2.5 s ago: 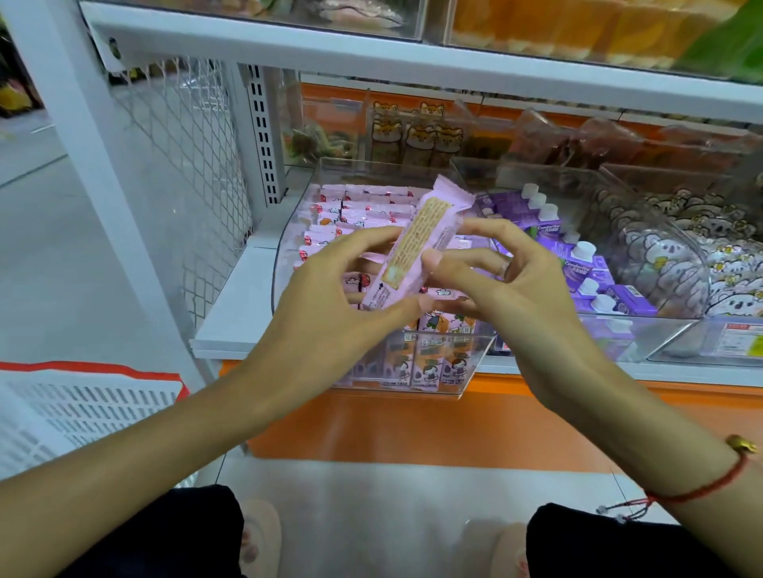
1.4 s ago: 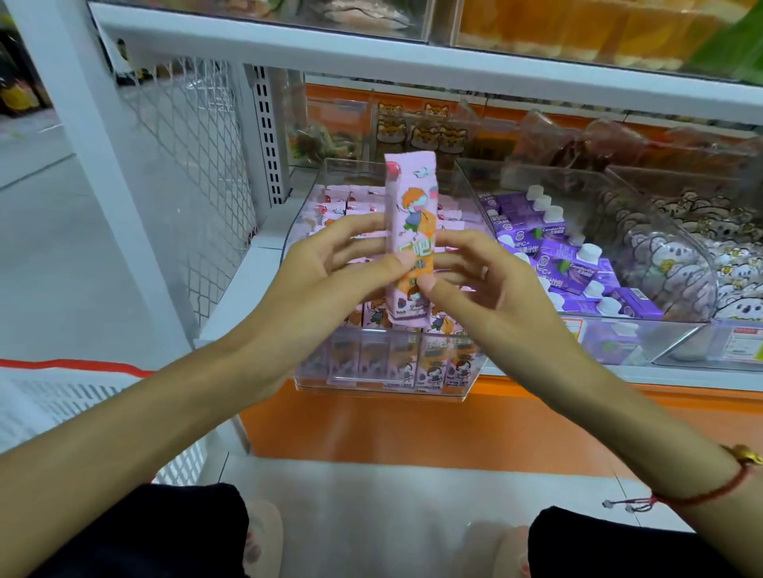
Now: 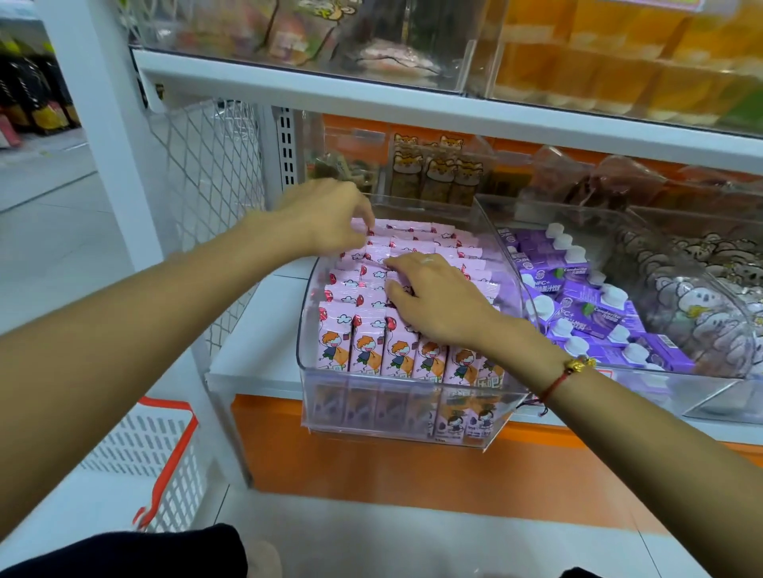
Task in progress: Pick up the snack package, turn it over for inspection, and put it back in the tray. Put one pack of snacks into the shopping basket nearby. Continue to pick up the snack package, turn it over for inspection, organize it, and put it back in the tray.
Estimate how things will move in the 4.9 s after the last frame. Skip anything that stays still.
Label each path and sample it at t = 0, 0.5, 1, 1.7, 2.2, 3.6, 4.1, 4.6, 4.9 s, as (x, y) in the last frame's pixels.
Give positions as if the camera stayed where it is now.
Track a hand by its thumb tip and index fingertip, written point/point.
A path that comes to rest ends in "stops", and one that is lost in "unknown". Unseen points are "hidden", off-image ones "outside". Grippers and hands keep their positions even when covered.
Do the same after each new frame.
pink cartoon snack pack: hidden (364, 267) (399, 192) (473, 331) (514, 297) outside outside hidden hidden
left hand: (367, 234)/(374, 219) (323, 289)/(321, 267) (325, 271)/(304, 234) (471, 365)/(460, 314) (501, 317)/(496, 259) outside (88, 406)/(101, 400) (345, 249)/(322, 242) (334, 257)/(341, 240)
right hand: (387, 277)/(385, 254) (353, 265)/(353, 261) (456, 155)/(455, 164) (521, 305)/(521, 307) (565, 243)/(540, 245) outside (189, 532)/(205, 517) (420, 316)/(408, 273) (418, 318)/(403, 286)

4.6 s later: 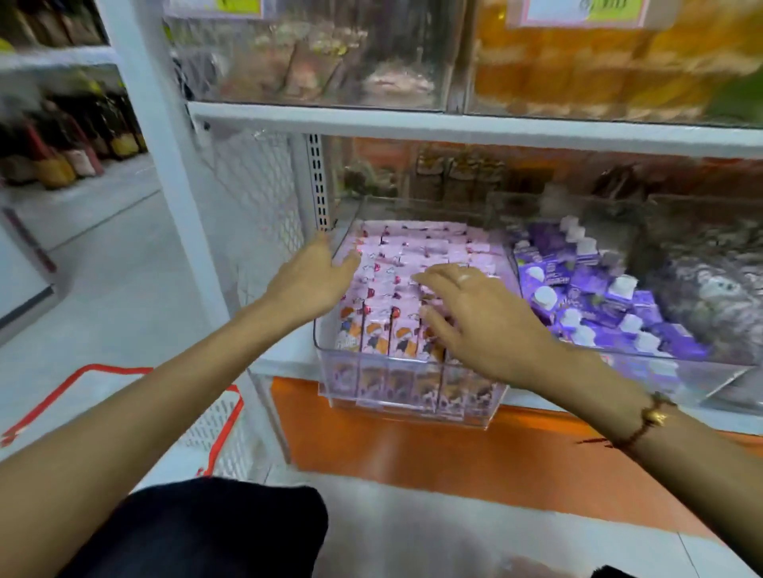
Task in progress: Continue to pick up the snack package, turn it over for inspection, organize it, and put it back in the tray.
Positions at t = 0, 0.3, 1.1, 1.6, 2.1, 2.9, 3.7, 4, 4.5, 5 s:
pink cartoon snack pack: hidden hidden (384, 273) (420, 219) (469, 288) (460, 270) (469, 289) (473, 305) (462, 274) (454, 288)
left hand: (356, 248)/(340, 243) (347, 255)/(354, 241) (345, 261)/(344, 250) (352, 219)/(350, 192) (464, 303)/(463, 281) (472, 303)/(465, 262) (463, 296)/(469, 288) (469, 296)/(486, 302) (453, 306)/(453, 261) (466, 307)/(455, 270)
right hand: (419, 304)/(411, 267) (419, 307)/(408, 280) (363, 263)/(368, 266) (457, 178)/(457, 185) (491, 246)/(487, 255) (468, 275)/(478, 261) (477, 267)/(472, 278) (481, 255)/(480, 291) (465, 288)/(466, 242) (462, 274)/(491, 250)

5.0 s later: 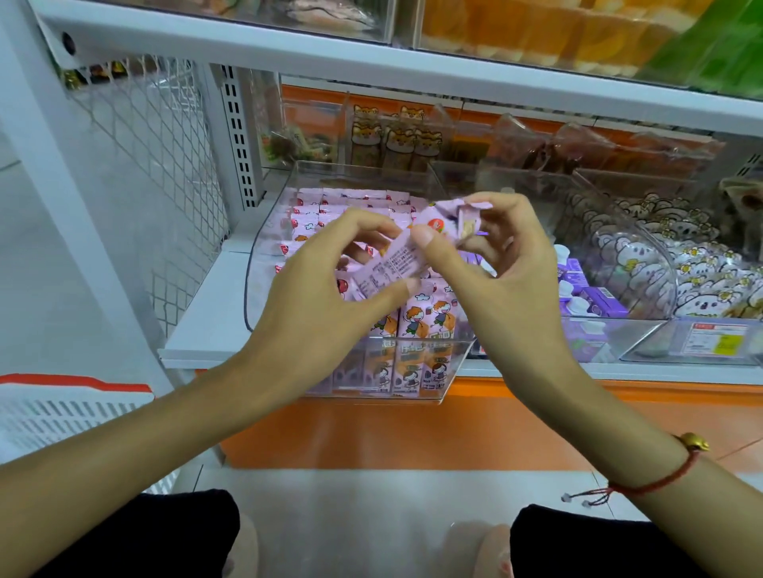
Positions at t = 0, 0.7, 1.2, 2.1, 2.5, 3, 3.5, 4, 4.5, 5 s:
pink cartoon snack pack: (408, 253) (388, 210) (306, 176) hidden hidden hidden hidden hidden hidden hidden
pink cartoon snack pack: hidden hidden hidden hidden (293, 254) (352, 174) (428, 264) (444, 268) (467, 249) (456, 284)
left hand: (422, 274)/(408, 233) (415, 249)/(383, 216) (309, 180)/(301, 128) (277, 232)/(264, 178) (273, 243)/(275, 227) (262, 194)/(248, 151) (433, 299)/(422, 265) (450, 294)/(422, 274) (463, 291)/(446, 257) (463, 270)/(461, 284)
right hand: (418, 235)/(448, 207) (391, 268)/(403, 225) (352, 269)/(366, 212) (332, 241)/(320, 226) (292, 252)/(301, 256) (390, 133)/(395, 138) (463, 218)/(454, 223) (464, 253)/(446, 267) (460, 257)/(448, 232) (460, 245)/(454, 246)

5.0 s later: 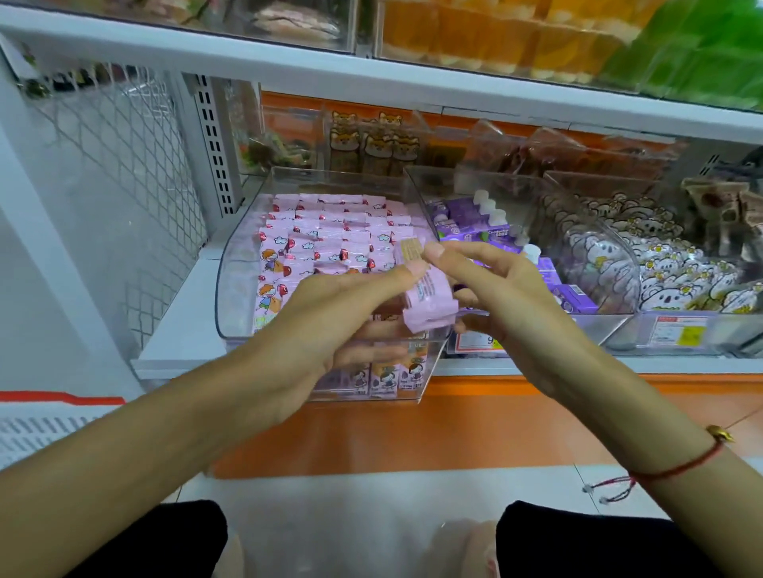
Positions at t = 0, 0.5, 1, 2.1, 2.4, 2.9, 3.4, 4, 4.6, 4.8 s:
pink cartoon snack pack: (424, 285) (418, 247) (419, 242) (440, 272) (430, 237) (243, 178) (216, 187) (264, 245) hidden hidden
pink cartoon snack pack: (259, 314) (259, 314) (259, 314) (259, 314) (259, 314) (259, 314) (259, 314) (259, 314) (258, 315) (249, 293)
left hand: (429, 270)/(430, 284) (421, 286)/(415, 243) (409, 288)/(405, 243) (436, 289)/(433, 276) (425, 293)/(427, 264) (243, 155)/(231, 117) (210, 174)/(193, 116) (260, 237)/(261, 201) (276, 310)/(271, 279) (264, 272)/(256, 238)
right hand: (427, 246)/(424, 248) (428, 258)/(426, 207) (416, 281)/(430, 218) (457, 235)/(446, 246) (436, 241)/(431, 214) (293, 254)/(294, 210) (256, 288)/(270, 278) (268, 307)/(263, 291) (296, 288)/(285, 257) (305, 256)/(288, 258)

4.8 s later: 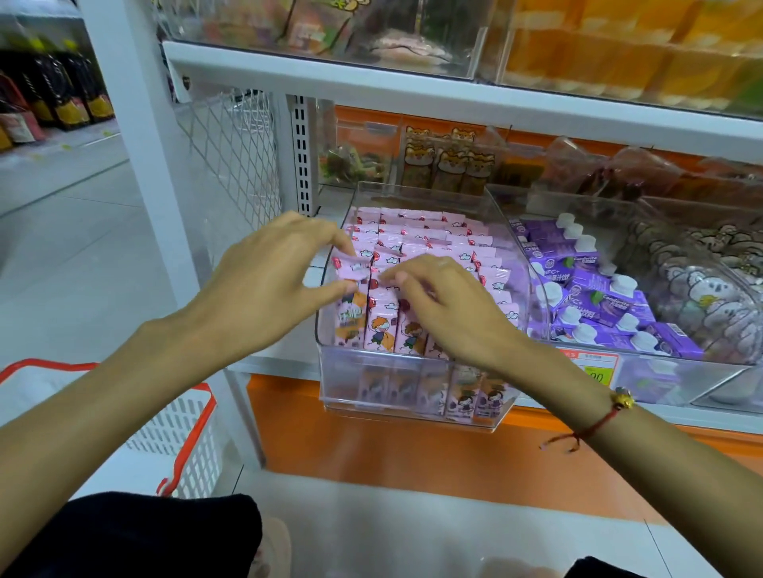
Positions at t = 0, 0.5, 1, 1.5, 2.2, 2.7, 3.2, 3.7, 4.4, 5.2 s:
pink cartoon snack pack: (351, 305) (339, 222) (474, 284) (496, 292) (496, 288) (490, 282) (490, 297) (485, 280) (478, 264) (399, 244)
left hand: (361, 286)/(356, 253) (334, 201)/(314, 167) (462, 258)/(448, 206) (505, 316)/(501, 267) (490, 303)/(478, 272) (490, 296)/(478, 267) (490, 297)/(493, 297) (472, 312)/(477, 257) (461, 248)/(440, 189) (412, 232)/(398, 176)
right hand: (397, 272)/(377, 272) (374, 251)/(367, 256) (466, 284)/(453, 266) (490, 287)/(482, 285) (494, 286)/(489, 256) (511, 278)/(502, 266) (509, 279)/(503, 254) (498, 308)/(516, 239) (501, 290)/(488, 259) (463, 294)/(451, 251)

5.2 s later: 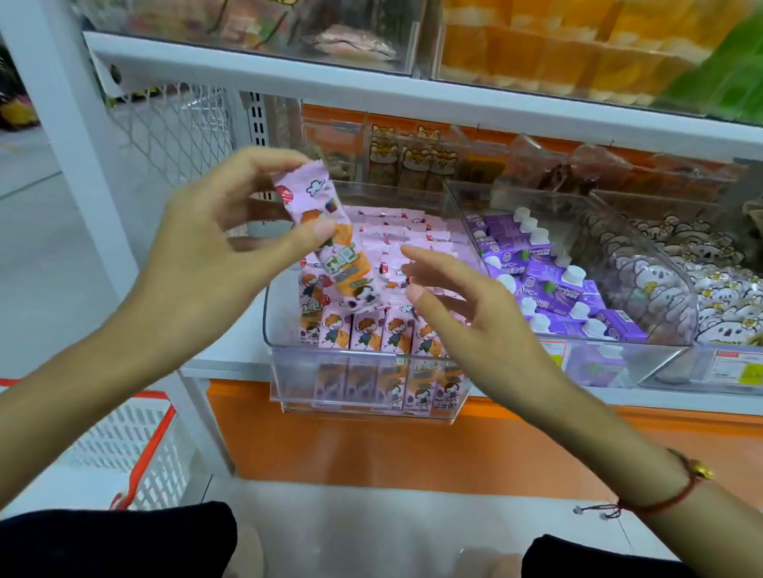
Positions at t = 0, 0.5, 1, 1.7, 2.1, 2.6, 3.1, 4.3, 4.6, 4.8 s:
pink cartoon snack pack: (333, 237) (308, 309) (303, 318) (303, 318) (303, 318) (303, 318) (303, 318) hidden hidden hidden
pink cartoon snack pack: hidden hidden hidden (353, 214) (353, 210) (383, 196) (440, 274) (443, 254) (439, 258) (444, 271)
left hand: (344, 225)/(326, 168) (320, 289)/(325, 257) (292, 250)/(273, 201) (292, 254)/(289, 233) (292, 255)/(290, 234) (292, 227)/(284, 190) (458, 297)/(446, 240) (443, 300)/(422, 249) (450, 303)/(428, 263) (441, 288)/(436, 272)
right hand: (408, 287)/(397, 245) (384, 316)/(369, 284) (301, 287)/(298, 254) (355, 207)/(357, 218) (358, 202)/(358, 206) (422, 166)/(426, 167) (475, 224)/(471, 225) (452, 266)/(450, 224) (448, 260)/(463, 226) (460, 252)/(456, 236)

